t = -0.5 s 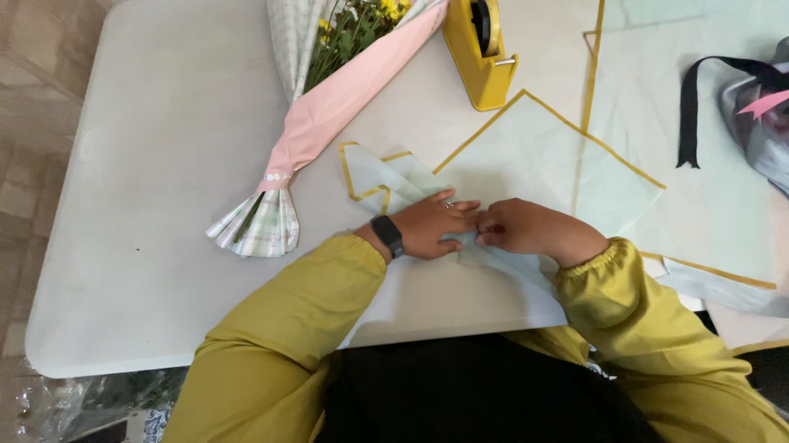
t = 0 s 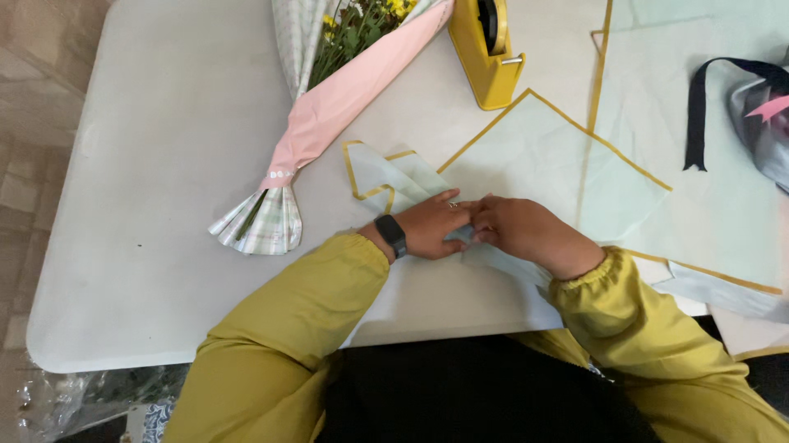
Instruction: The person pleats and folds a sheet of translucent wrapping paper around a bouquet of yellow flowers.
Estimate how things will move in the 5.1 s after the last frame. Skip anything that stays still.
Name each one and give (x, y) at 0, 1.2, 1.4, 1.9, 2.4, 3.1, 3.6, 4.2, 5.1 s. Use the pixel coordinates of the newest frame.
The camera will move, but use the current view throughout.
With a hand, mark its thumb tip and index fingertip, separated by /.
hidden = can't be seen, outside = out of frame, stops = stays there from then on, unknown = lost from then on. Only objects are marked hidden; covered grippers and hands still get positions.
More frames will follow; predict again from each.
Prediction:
pale green translucent wrapping sheet with gold trim: (523, 183) (521, 181) (522, 179) (518, 177) (516, 187) (500, 185) (501, 186) (511, 184) (521, 177)
left hand: (464, 249)/(481, 219) (468, 242)/(493, 198) (467, 243)/(493, 197) (468, 244)/(497, 208) (466, 242)/(492, 235) (465, 242)/(492, 235) (464, 242)/(491, 234) (464, 243)/(489, 234) (464, 241)/(473, 208)
right hand: (474, 238)/(476, 235) (478, 237)/(489, 242) (484, 227)/(491, 234) (488, 235)/(513, 227) (527, 129)/(531, 125) (506, 37)/(500, 45) (510, 71)/(515, 69) (515, 137)/(508, 136) (488, 231)/(486, 235)

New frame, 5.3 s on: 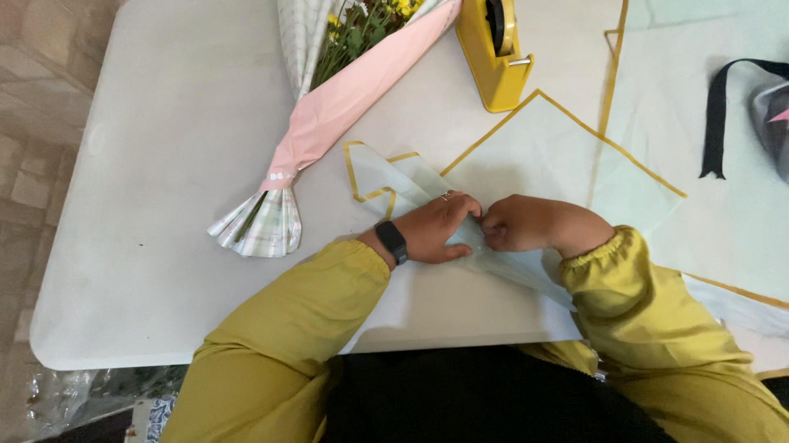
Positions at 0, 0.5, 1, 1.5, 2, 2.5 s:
pale green translucent wrapping sheet with gold trim: (528, 183) (529, 183) (528, 171) (529, 169) (524, 186) (525, 202)
left hand: (468, 249)/(477, 214) (469, 254)/(479, 232) (470, 252)/(485, 244) (470, 251)/(484, 247) (462, 242)/(477, 235) (425, 242)/(438, 178)
right hand: (489, 240)/(492, 239) (480, 245)/(492, 243) (499, 234)/(512, 223) (508, 218)/(507, 215) (495, 297)/(486, 249) (501, 308)/(489, 263)

